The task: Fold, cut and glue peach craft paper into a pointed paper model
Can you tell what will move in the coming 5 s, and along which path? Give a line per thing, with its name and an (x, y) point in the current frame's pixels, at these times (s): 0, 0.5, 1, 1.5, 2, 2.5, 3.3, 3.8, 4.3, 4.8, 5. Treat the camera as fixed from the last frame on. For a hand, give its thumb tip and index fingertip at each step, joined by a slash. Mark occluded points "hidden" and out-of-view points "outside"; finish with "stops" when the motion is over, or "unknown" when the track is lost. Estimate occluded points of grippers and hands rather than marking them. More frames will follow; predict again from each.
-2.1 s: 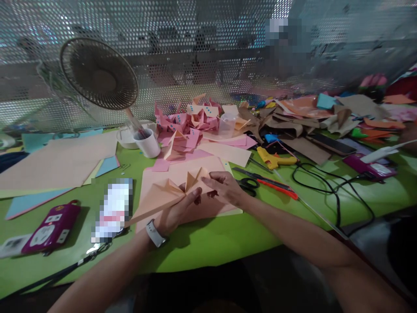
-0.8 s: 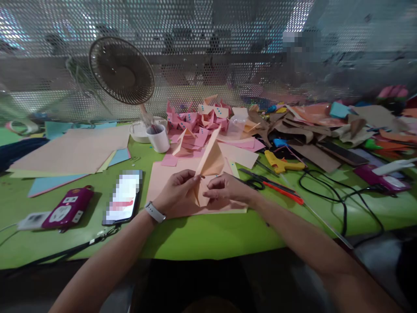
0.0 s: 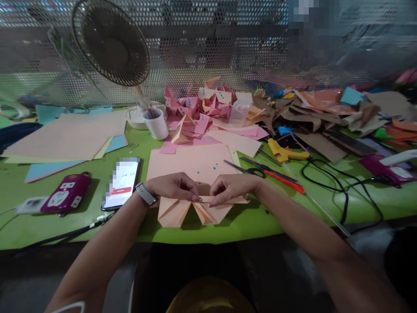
folded peach paper model: (197, 209) (204, 174) (194, 175) (192, 177) (193, 169) (191, 163) (192, 163) (186, 157) stops
left hand: (199, 199)/(196, 203) (189, 150)/(200, 157) (195, 158)/(191, 169) (191, 158)/(192, 161) (194, 159)/(197, 161) (194, 159)/(196, 163) (194, 159)/(197, 161) (196, 159)/(199, 161) (201, 165)/(201, 161) stops
right hand: (212, 204)/(221, 206) (204, 166)/(203, 175) (198, 187)/(198, 193) (207, 178)/(197, 173) (202, 174)/(198, 177) (203, 167)/(204, 175) (203, 167)/(201, 173) (204, 165)/(203, 172) (203, 166)/(201, 174) (203, 167)/(199, 173) (203, 167)/(202, 176)

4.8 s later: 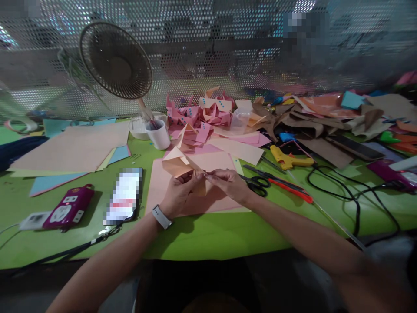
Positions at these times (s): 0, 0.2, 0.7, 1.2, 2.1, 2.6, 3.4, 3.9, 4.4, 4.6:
folded peach paper model: (186, 168) (186, 168) (185, 168) (186, 168) (181, 168) (184, 168) (182, 168) (185, 168) (196, 172) (197, 169)
left hand: (205, 175)/(205, 172) (204, 174)/(205, 172) (205, 175)/(205, 173) (206, 175)/(206, 174) (198, 170)/(197, 167) (199, 172)/(200, 169) (198, 171)/(198, 169) (200, 172)/(201, 170) (202, 170)/(205, 173) (212, 185)/(205, 176)
right hand: (206, 178)/(202, 184) (206, 178)/(206, 187) (206, 179)/(204, 187) (206, 180)/(207, 189) (210, 172)/(208, 174) (202, 180)/(207, 187) (201, 186)/(207, 191) (203, 184)/(210, 192) (205, 177)/(210, 185) (205, 177)/(212, 185)

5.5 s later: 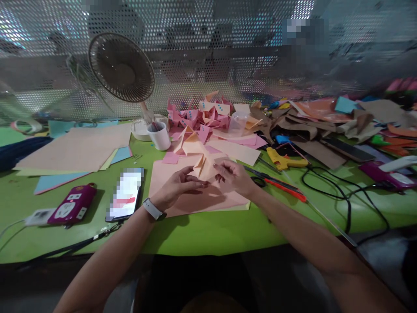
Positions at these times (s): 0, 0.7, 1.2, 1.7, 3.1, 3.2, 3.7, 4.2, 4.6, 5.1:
folded peach paper model: (204, 165) (202, 167) (203, 170) (203, 179) (227, 155) (229, 155) (178, 135) (203, 171) (207, 175) (214, 178)
left hand: (202, 182)/(198, 168) (181, 158)/(183, 160) (189, 165)/(185, 161) (190, 168)/(190, 163) (195, 174)/(190, 177) (196, 178)/(191, 181) (184, 164)/(182, 161) (214, 188)/(212, 184) (193, 163)/(196, 167) (195, 170)/(193, 176)
right hand: (213, 165)/(218, 175) (213, 168)/(219, 177) (214, 170)/(217, 177) (205, 179)/(207, 180) (239, 152)/(234, 137) (238, 150)/(237, 136) (228, 152)/(231, 139) (209, 176)/(206, 175) (212, 174)/(207, 176) (229, 175)/(222, 175)

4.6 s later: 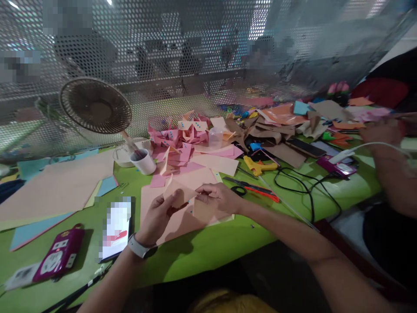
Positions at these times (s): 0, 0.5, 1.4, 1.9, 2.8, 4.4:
folded peach paper model: (192, 200) (200, 199) (183, 198) (172, 190) (171, 187) (179, 195)
left hand: (178, 192)/(182, 193) (181, 197)/(181, 201) (168, 193)/(167, 193) (156, 189)/(155, 190) (152, 190)/(153, 189) (165, 193)/(166, 195)
right hand: (196, 199)/(193, 199) (212, 195)/(207, 194) (241, 170)/(236, 166) (233, 167)/(228, 156) (250, 188)/(249, 187) (267, 173)/(257, 166)

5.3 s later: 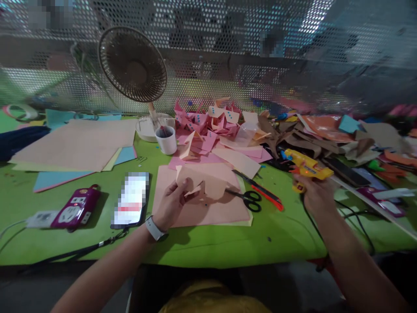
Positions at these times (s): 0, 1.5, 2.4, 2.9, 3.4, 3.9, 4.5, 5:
folded peach paper model: (201, 183) (190, 177) (190, 175) (190, 177) (189, 176) (188, 176) (190, 176) (199, 183)
yellow hot glue gun: hidden (214, 183) (215, 185) (216, 188) (216, 190) (216, 190) (216, 190) (241, 183)

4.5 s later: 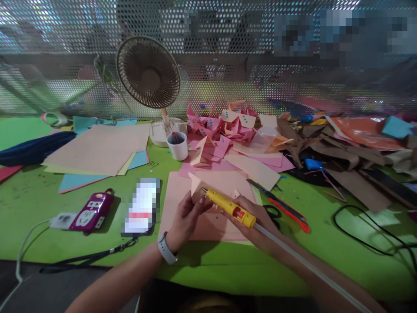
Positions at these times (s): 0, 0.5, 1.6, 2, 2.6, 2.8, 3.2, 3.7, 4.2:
folded peach paper model: (201, 188) (211, 195) (216, 194) stops
yellow hot glue gun: (230, 208) (259, 201) (316, 189) (320, 193) stops
flat peach paper strip: (255, 170) (255, 170) (255, 170) (255, 170) (244, 162) (245, 162) (251, 158) (265, 127) (236, 144)
left hand: (205, 199)/(207, 195) (204, 197)/(205, 193) (202, 191)/(197, 190) (201, 193)/(198, 193) stops
right hand: (229, 215)/(231, 213) (253, 206)/(254, 200) (308, 189)/(300, 176) (254, 182)/(255, 175) (249, 176)/(251, 173) (254, 172)/(253, 171) (263, 168)/(260, 169) (267, 143)/(257, 129) unknown

